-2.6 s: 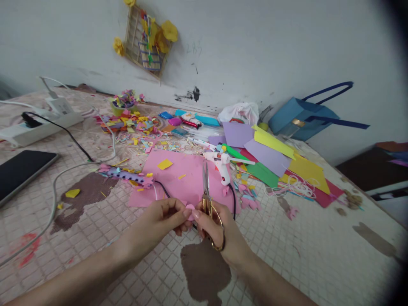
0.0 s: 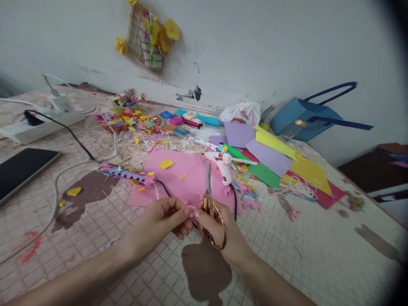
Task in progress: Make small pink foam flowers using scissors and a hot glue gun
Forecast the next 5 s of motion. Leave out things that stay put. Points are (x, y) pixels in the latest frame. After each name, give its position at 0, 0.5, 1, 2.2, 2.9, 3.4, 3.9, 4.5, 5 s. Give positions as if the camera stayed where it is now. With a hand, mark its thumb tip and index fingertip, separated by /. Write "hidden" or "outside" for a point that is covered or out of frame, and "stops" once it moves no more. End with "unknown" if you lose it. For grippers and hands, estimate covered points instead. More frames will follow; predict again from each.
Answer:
gold-handled scissors: (209, 202) (211, 200) (211, 200) (210, 200) (209, 200) (209, 200) (209, 200) (206, 206) (199, 212)
small pink foam petal: (191, 211) (190, 208) (191, 209) (191, 211) (191, 210) (191, 212) (190, 213) (182, 198) (181, 194)
left hand: (196, 209)/(190, 222) (194, 207)/(189, 219) (195, 209)/(191, 219) (195, 210)/(191, 222) (195, 207)/(190, 219) (196, 208)/(190, 220) (196, 209)/(192, 221) (187, 197)/(185, 208) (181, 193)/(182, 205)
right hand: (194, 209)/(198, 221) (200, 201)/(199, 221) (194, 207)/(197, 216) (193, 208)/(197, 217) (194, 208)/(197, 219) (193, 209)/(197, 219) (193, 209)/(196, 217) (203, 205)/(196, 226) (192, 215)/(193, 233)

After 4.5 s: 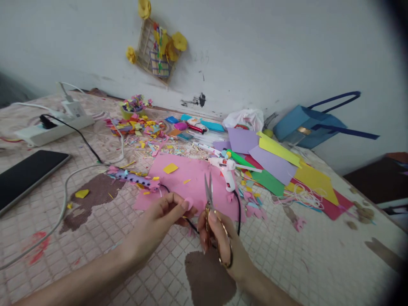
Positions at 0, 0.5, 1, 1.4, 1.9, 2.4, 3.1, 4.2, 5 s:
gold-handled scissors: (211, 212) (204, 218) (216, 207) (218, 206) (211, 212) (199, 217) (198, 218) (216, 205) (221, 204)
small pink foam petal: (187, 204) (186, 199) (195, 212) (197, 217) (190, 203) (183, 194) (183, 197) (192, 205) (197, 215)
left hand: (192, 203)/(190, 214) (186, 199)/(187, 210) (197, 212)/(196, 224) (194, 208)/(198, 222) (190, 202)/(188, 213) (183, 194)/(182, 204) (183, 194)/(183, 204) (192, 204)/(192, 216) (200, 213)/(195, 226)
right hand: (208, 212)/(200, 233) (197, 221)/(198, 240) (199, 213)/(202, 223) (202, 213)/(205, 224) (203, 215)/(206, 233) (191, 226)/(201, 236) (192, 226)/(199, 235) (203, 211)/(206, 225) (205, 211)/(209, 221)

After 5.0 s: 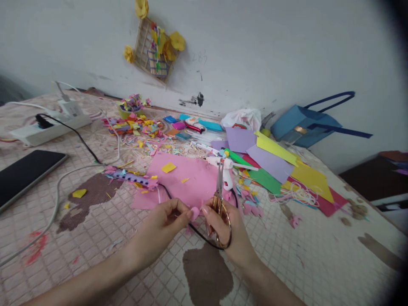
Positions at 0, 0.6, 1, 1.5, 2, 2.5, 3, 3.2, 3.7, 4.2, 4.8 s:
gold-handled scissors: (218, 201) (217, 203) (215, 203) (217, 202) (230, 201) (254, 194) (223, 199) (230, 196) (217, 209) (209, 215) (210, 212)
small pink foam petal: (194, 212) (195, 213) (195, 214) (194, 210) (179, 190) (181, 194) (184, 197) (188, 204) (192, 209) (193, 212) (192, 213)
small pink foam petal: hidden hidden hidden hidden hidden hidden hidden (214, 205) (198, 209) (195, 213) (194, 214)
left hand: (198, 211)/(192, 224) (195, 212)/(189, 224) (197, 214)/(190, 225) (192, 206)/(190, 218) (180, 190)/(178, 198) (183, 194)/(180, 201) (188, 196)/(184, 206) (191, 202)/(186, 215) (192, 209)/(192, 218) (194, 212)/(194, 221) (196, 216)/(192, 223)
right hand: (202, 208)/(207, 218) (199, 211)/(204, 218) (199, 212)/(203, 219) (201, 210)/(205, 216) (222, 202)/(223, 206) (240, 195)/(239, 197) (221, 205)/(223, 211) (219, 206)/(222, 211) (202, 212)/(205, 217) (196, 217)/(198, 223) (196, 217)/(197, 222)

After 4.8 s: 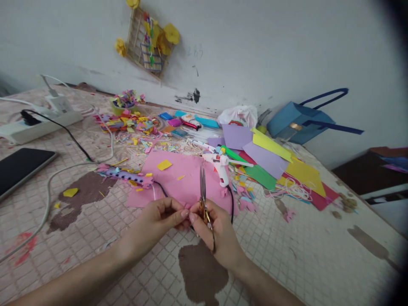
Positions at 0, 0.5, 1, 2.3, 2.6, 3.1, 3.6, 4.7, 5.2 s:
gold-handled scissors: (205, 208) (207, 204) (209, 201) (209, 202) (209, 202) (209, 202) (205, 204) (210, 203) (209, 203)
left hand: (191, 212)/(187, 220) (191, 212)/(190, 222) (191, 215)/(188, 224) (191, 216)/(190, 227) (192, 216)/(191, 227) (192, 215)/(189, 223) (180, 218)/(190, 216) (192, 211)/(189, 222) (192, 210)/(187, 220)
right hand: (191, 214)/(192, 219) (192, 211)/(197, 217) (194, 210)/(198, 219) (192, 210)/(197, 219) (191, 210)/(198, 219) (192, 211)/(197, 219) (197, 205)/(198, 225) (195, 212)/(198, 221) (194, 211)/(197, 222)

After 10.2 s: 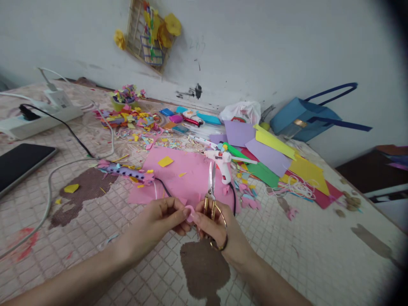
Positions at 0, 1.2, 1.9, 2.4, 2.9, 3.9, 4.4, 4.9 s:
gold-handled scissors: (211, 201) (211, 202) (202, 220) (198, 220) (197, 219) (197, 219) (199, 220) (203, 222)
small pink foam petal: (190, 213) (190, 215) (181, 198) stops
small pink foam petal: (191, 214) (191, 216) (183, 199) stops
left hand: (195, 210)/(190, 223) (196, 215)/(191, 223) (185, 195)/(182, 205) (181, 192)/(179, 202) (181, 193)/(179, 202) (181, 193)/(180, 201) (181, 192)/(180, 201) (183, 194)/(181, 203)
right hand: (193, 212)/(196, 220) (192, 211)/(196, 220) (197, 226)/(200, 241) (194, 228)/(202, 243) (191, 227)/(199, 242) (191, 227)/(198, 241) (191, 229)/(200, 242) (195, 232)/(210, 245)

